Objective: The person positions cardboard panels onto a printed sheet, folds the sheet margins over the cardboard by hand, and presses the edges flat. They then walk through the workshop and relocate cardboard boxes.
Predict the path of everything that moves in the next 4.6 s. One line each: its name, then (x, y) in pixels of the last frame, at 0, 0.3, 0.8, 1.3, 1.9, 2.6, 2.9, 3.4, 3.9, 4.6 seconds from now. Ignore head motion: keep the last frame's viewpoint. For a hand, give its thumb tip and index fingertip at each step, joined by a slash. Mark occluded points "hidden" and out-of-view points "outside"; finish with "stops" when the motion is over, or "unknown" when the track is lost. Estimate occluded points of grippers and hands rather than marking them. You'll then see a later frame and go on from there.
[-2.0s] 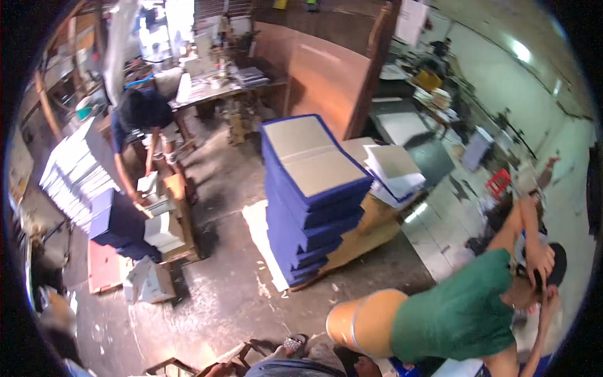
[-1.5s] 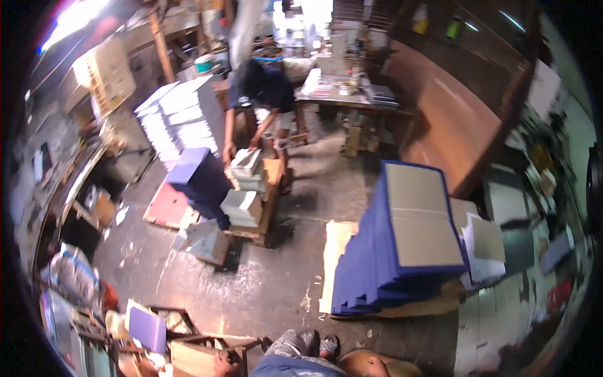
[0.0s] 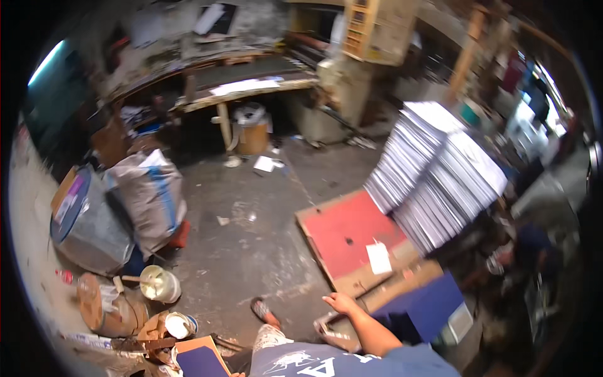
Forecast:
left hand: (247, 364)/(239, 364) (220, 307)/(215, 309) (188, 174)/(184, 174) (173, 129)/(171, 132) (147, 154)/(143, 160) (106, 171)/(107, 179) (99, 189)/(101, 196) (93, 201)/(95, 206) (74, 207)/(77, 211) (77, 207)/(80, 211)
right hand: (325, 298)/(331, 300) (331, 270)/(334, 273) (295, 192)/(301, 196) (208, 118)/(208, 120) (161, 107)/(162, 108) (132, 139)/(135, 139) (112, 147)/(115, 146) (90, 162)/(92, 159) (83, 180)/(83, 183) (89, 180)/(87, 184)

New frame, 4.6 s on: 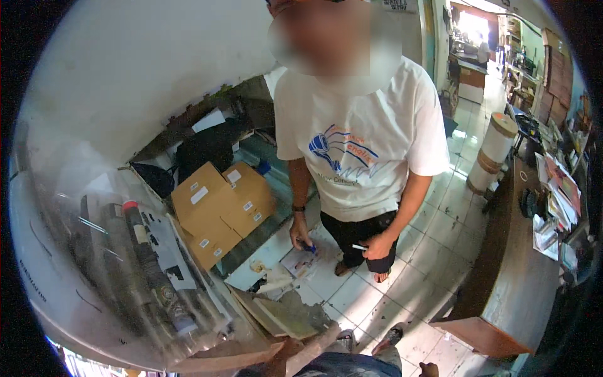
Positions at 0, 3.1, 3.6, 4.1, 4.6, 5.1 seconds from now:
brown cardboard box with white label: (202, 199) (202, 199) (204, 192) (290, 140) (302, 165) (289, 175)
brown cardboard box with white label: (247, 195) (247, 195) (247, 195) (247, 195) (247, 195) (244, 210)
left hand: (323, 343)/(319, 341) (254, 280)/(249, 284) (185, 223)/(184, 228) (292, 156)/(281, 164) (267, 177)/(254, 183) (240, 213)/(223, 215)
right hand: (417, 371)/(420, 362) (315, 156)/(316, 156) (229, 190)/(231, 187) (330, 130)/(326, 138) (327, 150)/(323, 156) (310, 166)/(309, 163)

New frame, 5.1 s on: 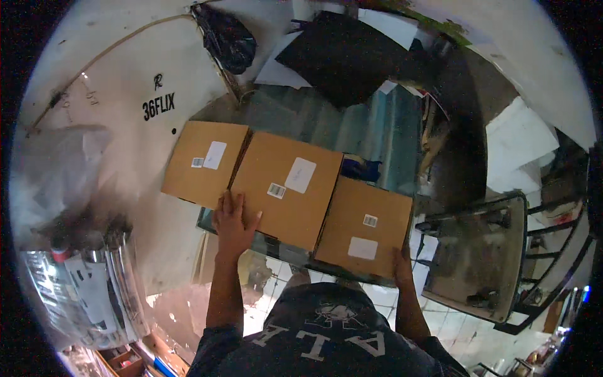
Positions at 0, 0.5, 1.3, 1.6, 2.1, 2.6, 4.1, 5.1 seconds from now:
brown cardboard box with white label: (366, 229) (392, 223) hidden hidden hidden hidden hidden hidden
brown cardboard box with white label: (285, 189) (308, 192) (380, 222) (395, 205) stops
brown cardboard box with white label: (205, 163) (205, 163) (205, 163) (205, 163) (251, 157) (271, 184) (229, 177) (229, 177)
brown cardboard box with white label: hidden hidden hidden hidden (224, 173) (224, 173) (239, 166) (235, 179)
left hand: (258, 215)/(240, 193) (281, 238)/(266, 218) (279, 229)/(261, 213) (165, 196)/(167, 195) (234, 202)/(220, 194) (253, 206)/(243, 197) (212, 192)/(199, 183) (226, 201)/(223, 200)
right hand: (395, 247)/(404, 234) (350, 233)/(365, 212) (424, 233)/(438, 214) (275, 170)/(279, 155) (312, 180)/(326, 153) (323, 208)/(338, 179) (216, 196)/(206, 184) (250, 154)/(255, 143)

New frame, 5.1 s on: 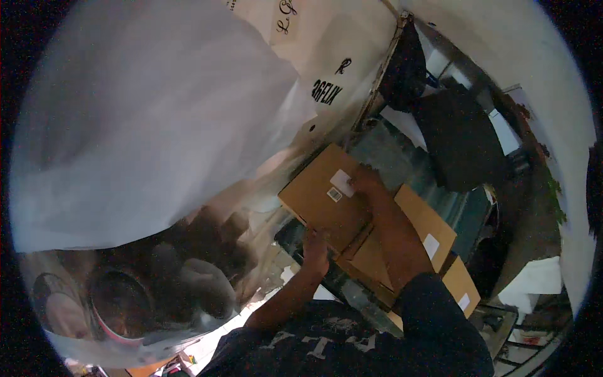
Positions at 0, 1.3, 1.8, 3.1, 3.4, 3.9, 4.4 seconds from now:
brown cardboard box with white label: (328, 197) (333, 176) (341, 179) (346, 189) stops
left hand: (330, 228)/(319, 220) (346, 194)/(342, 186) (312, 185)/(305, 168) (300, 270)/(294, 257) (313, 264)/(305, 242) (299, 277)/(293, 264) (295, 276)/(290, 267)
right hand: (354, 181)/(362, 172) (391, 162)/(384, 146) (380, 176)/(377, 163) (323, 223)/(328, 206) (317, 225)/(327, 209) (319, 223)/(326, 206) (318, 221)/(318, 204)

